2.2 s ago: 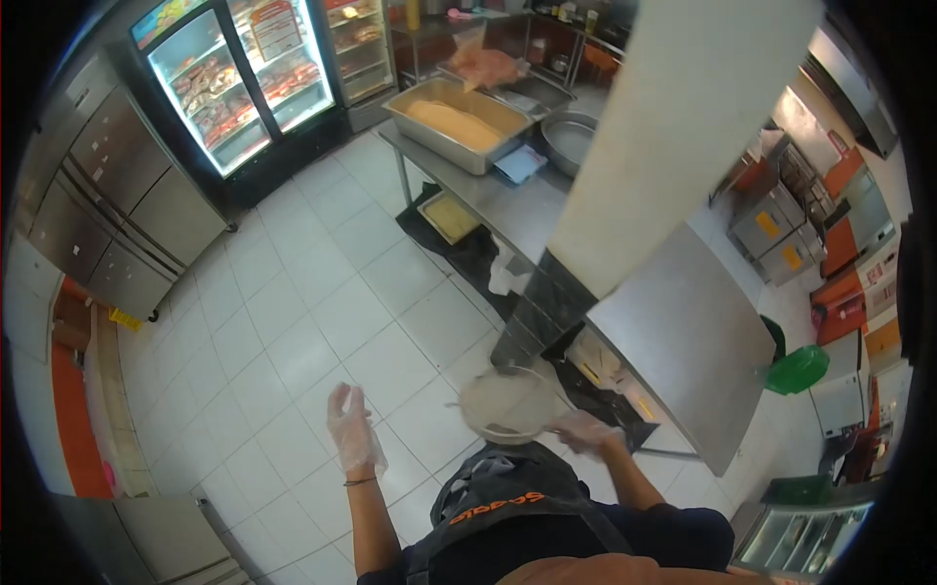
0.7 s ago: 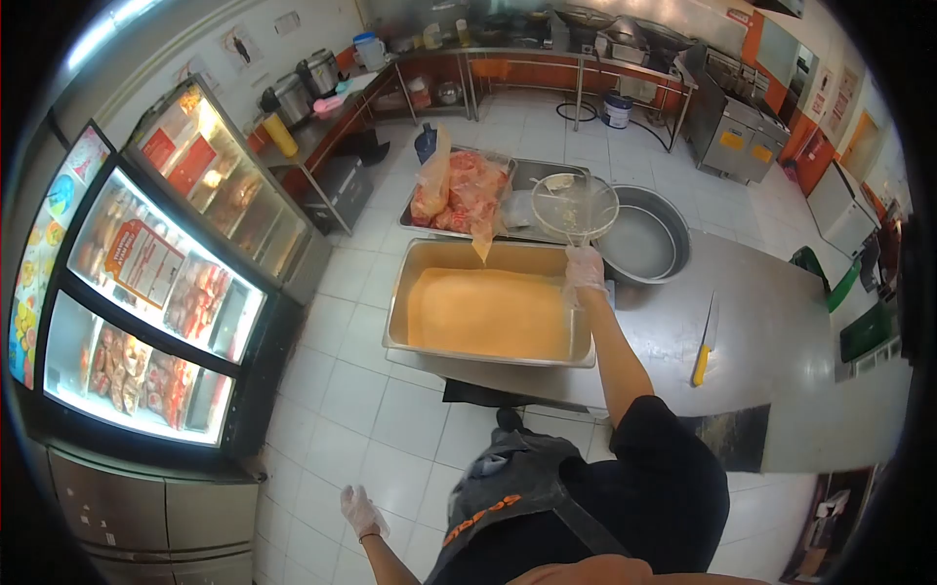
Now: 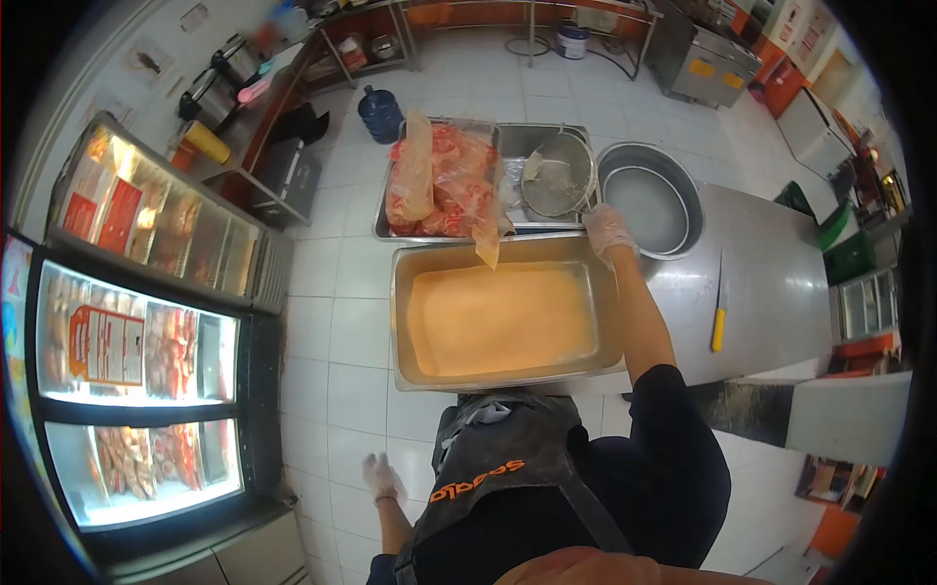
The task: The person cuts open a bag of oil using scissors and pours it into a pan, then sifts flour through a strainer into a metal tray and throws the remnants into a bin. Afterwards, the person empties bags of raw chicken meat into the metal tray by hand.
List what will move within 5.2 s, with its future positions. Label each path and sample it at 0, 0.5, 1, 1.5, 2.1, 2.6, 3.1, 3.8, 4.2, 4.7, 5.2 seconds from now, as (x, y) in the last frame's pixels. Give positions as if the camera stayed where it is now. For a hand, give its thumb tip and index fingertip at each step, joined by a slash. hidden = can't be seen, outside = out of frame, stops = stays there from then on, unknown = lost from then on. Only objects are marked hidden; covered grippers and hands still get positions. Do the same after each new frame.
yellow-handled knife: (720, 304) (720, 304) (720, 304) (720, 304) (720, 305) (635, 354) (627, 342) (695, 261) (699, 260) (714, 324) (718, 385)
light blue booklet: (627, 292) (627, 292) (627, 292) (627, 292) (627, 292) (627, 292) (641, 304) (724, 340) stops
round metal basin: (647, 200) (647, 200) (647, 200) (647, 200) (647, 200) (647, 200) (647, 200) (662, 207) (659, 216) (678, 271) (673, 303)
left hand: (380, 456)/(373, 455) (345, 354)/(337, 348) (364, 297)/(357, 283) (397, 165)/(432, 135) (438, 170)/(440, 156) (431, 169)/(441, 157) (431, 172)/(444, 158) (442, 168)/(446, 156) (444, 171)/(446, 157) (441, 171)/(443, 159) (407, 158)/(412, 152)
right hand: (587, 215)/(595, 220) (579, 218)/(598, 207) (650, 326)/(651, 338) (706, 354)/(713, 354) (709, 322)/(707, 327) (628, 366)/(627, 373) (623, 361)/(625, 362) (674, 257)/(666, 263) (667, 265)/(667, 269) (681, 331)/(680, 336) (692, 386)/(684, 394)

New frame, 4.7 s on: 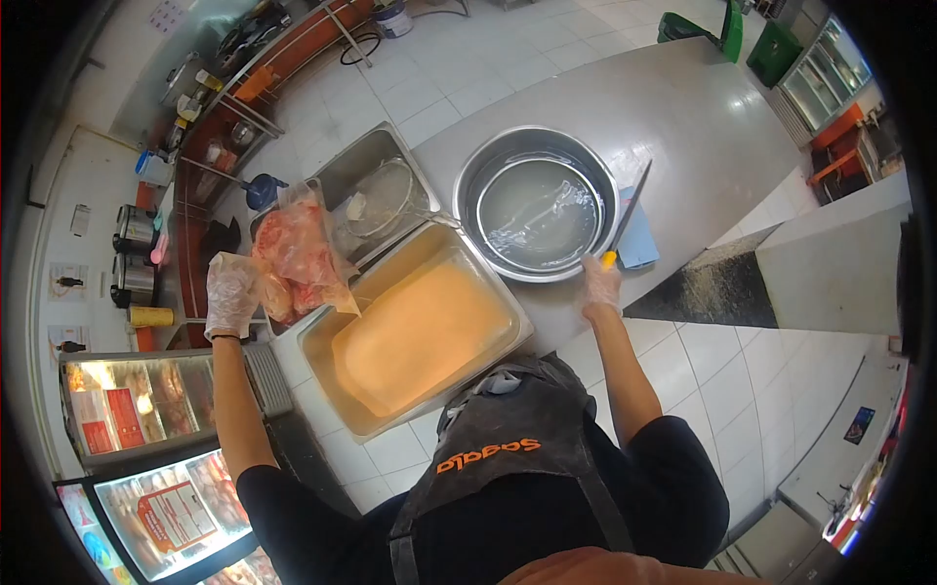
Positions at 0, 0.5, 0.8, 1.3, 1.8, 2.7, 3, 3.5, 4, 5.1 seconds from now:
yellow-handled knife: (624, 225) (658, 293) (633, 314) (462, 300) (241, 340) (282, 155) (298, 247) (336, 204) hidden hidden
round metal basin: (536, 203) (533, 248) stops
red-printed plastic chicken bag: (271, 291) (270, 289) (256, 291) (232, 297) (237, 301) (235, 276) (214, 287) (211, 299) (212, 300) (237, 299)
left hand: (257, 281)/(254, 271) (245, 275)/(245, 269) (225, 279)/(225, 274) (191, 287)/(190, 287) (185, 281)/(188, 276) (175, 259)/(175, 251) (162, 265)/(164, 263) (154, 289)/(155, 286) (155, 286)/(158, 285) (161, 269)/(151, 258)
right hand: (584, 257)/(591, 260) (626, 309)/(626, 318) (595, 344)/(597, 356) (460, 350)/(476, 339) (264, 387)/(281, 367) (285, 196)/(302, 178) (318, 272)/(335, 257) (358, 236)/(365, 227) (229, 287)/(228, 267) (193, 281)/(200, 275)

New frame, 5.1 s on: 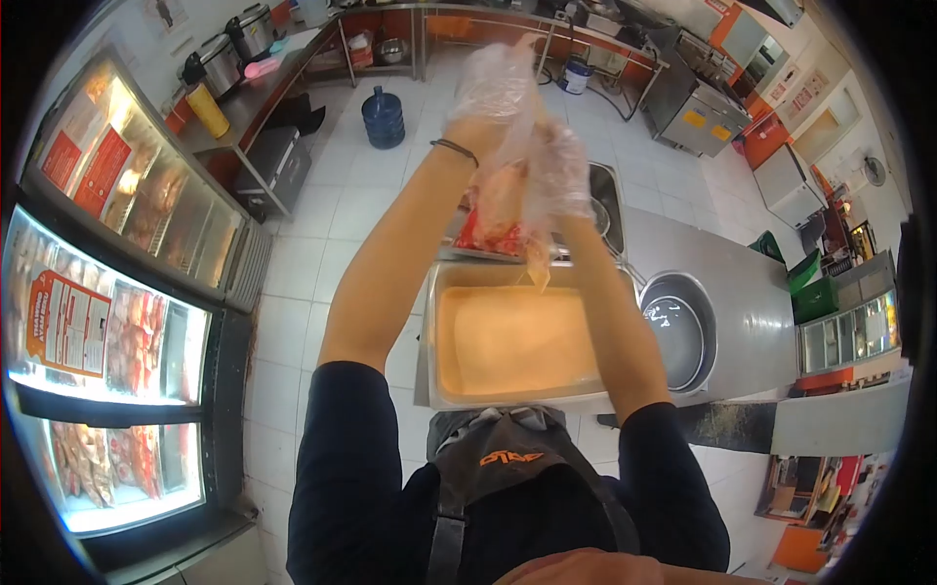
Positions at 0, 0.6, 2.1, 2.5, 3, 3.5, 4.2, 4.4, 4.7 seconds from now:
red-printed plastic chicken bag: (508, 183) (596, 261) (576, 330) (618, 346) (548, 259) (450, 209) (461, 213) (464, 220) (465, 226)
left hand: (540, 82)/(521, 58) (587, 293)/(587, 243) (612, 339)/(625, 338) (645, 368)/(647, 347) (558, 309)/(541, 264) (455, 210)/(442, 192) (450, 216)/(439, 190) (452, 222)/(444, 201) (452, 226)/(449, 219)
right hand: (529, 127)/(526, 129) (616, 171)/(604, 177) (623, 318)/(625, 312) (667, 335)/(660, 334) (651, 327)/(693, 293) (594, 271)/(628, 253) (495, 180)/(501, 167) (499, 206)/(501, 179) (498, 196)/(497, 168)

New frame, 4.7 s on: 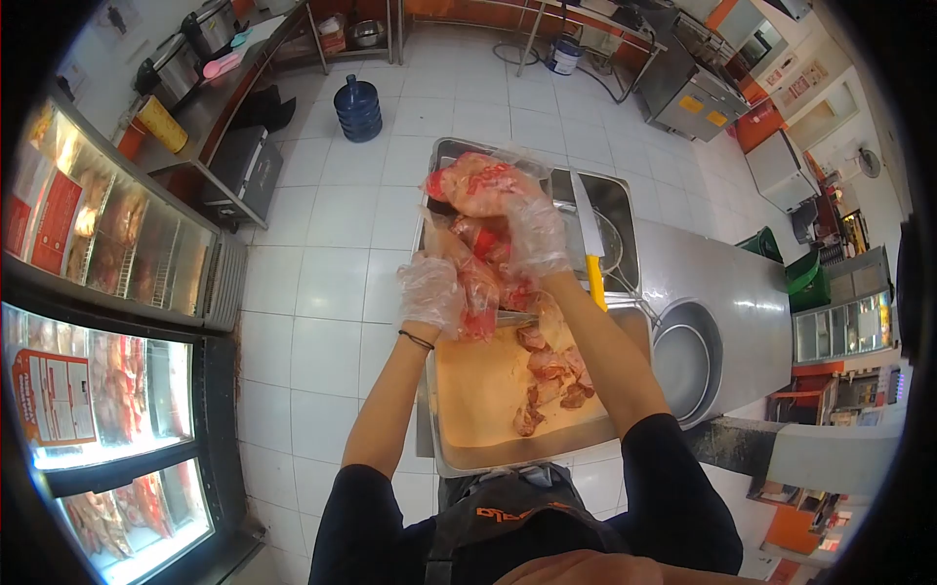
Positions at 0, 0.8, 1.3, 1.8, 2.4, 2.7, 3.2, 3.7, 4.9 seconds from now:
yellow-handled knife: (591, 243) (591, 243) (591, 243) (591, 243) (591, 243) (594, 235) (651, 261) (606, 268) (608, 238)
red-printed plastic chicken bag: (466, 278) (476, 254) (458, 279) stops
red-printed plastic chicken bag: (485, 186) (576, 134) (604, 228) (544, 241) (507, 202) (479, 196) (463, 199) (470, 216) (467, 195)
left hand: (450, 281)/(445, 270) (470, 207)/(460, 194) (620, 160)/(628, 105) (548, 175)/(537, 164) (570, 135)/(554, 118) (513, 124)/(527, 87) (545, 135)/(512, 125) (543, 139)/(523, 133) (524, 105)/(499, 123)
right hand: (506, 241)/(505, 208) (622, 85)/(618, 73) (653, 164)/(645, 162) (632, 199)/(628, 196) (636, 209)/(637, 183) (594, 276)/(602, 277) (668, 320)/(661, 311) (657, 369)/(648, 328) (608, 271)/(614, 279)

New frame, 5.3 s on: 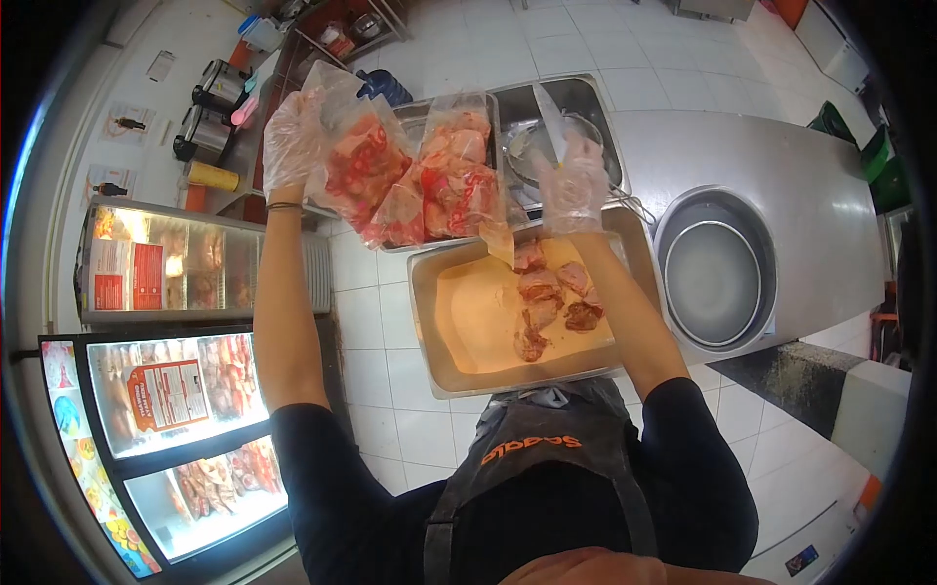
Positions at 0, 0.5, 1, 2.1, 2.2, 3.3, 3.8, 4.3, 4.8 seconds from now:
red-printed plastic chicken bag: (359, 156) (355, 178) (345, 177) (335, 135) (339, 128) (337, 118) (319, 124) (334, 117) (331, 126)
left hand: (320, 90)/(327, 107) (312, 104)/(317, 122) (290, 122)/(292, 127) (315, 157)/(328, 133) (317, 143)/(331, 117) (375, 167)/(361, 130) (332, 175)/(329, 134) (368, 153)/(360, 119) (367, 165)/(354, 130)
right hand: (541, 151)/(567, 142) (333, 147)/(344, 144) (366, 155)/(379, 164) (284, 78)/(302, 85) (288, 72)/(306, 75) (278, 63)/(297, 72) (279, 55)/(298, 59) (265, 73)/(288, 73) (264, 79)/(288, 75)

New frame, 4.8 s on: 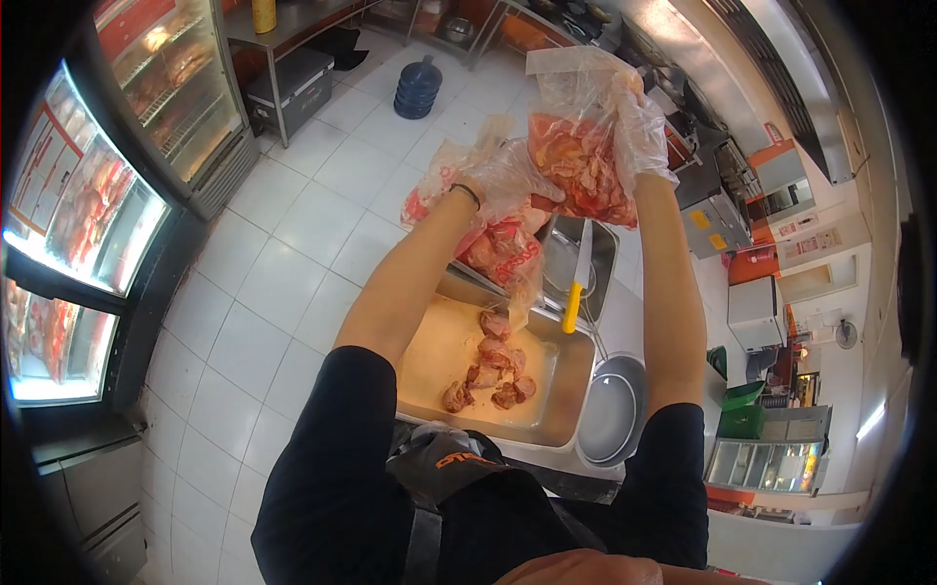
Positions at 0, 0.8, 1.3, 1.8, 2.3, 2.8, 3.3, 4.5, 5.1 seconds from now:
red-printed plastic chicken bag: (438, 181) (438, 181) (438, 181) (438, 181) (438, 181) (438, 181) (438, 181) (444, 177) (476, 186)
red-printed plastic chicken bag: (580, 146) (582, 167) (580, 160) (573, 162) (573, 185) (530, 337) (546, 386) (514, 208) (512, 168)
left hand: (562, 194)/(569, 159) (568, 200)/(573, 169) (570, 190)/(572, 159) (564, 190)/(562, 153) (568, 215)/(566, 176) (541, 366)/(559, 355) (577, 418)/(583, 410) (448, 212)/(427, 193) (478, 211)/(479, 183)
right hand: (618, 78)/(605, 86) (621, 94)/(609, 112) (620, 88)/(606, 102) (609, 94)/(601, 95) (586, 213)/(597, 185) (555, 360)/(565, 337) (589, 402)/(585, 397) (539, 216)/(538, 212) (493, 175)/(494, 177)

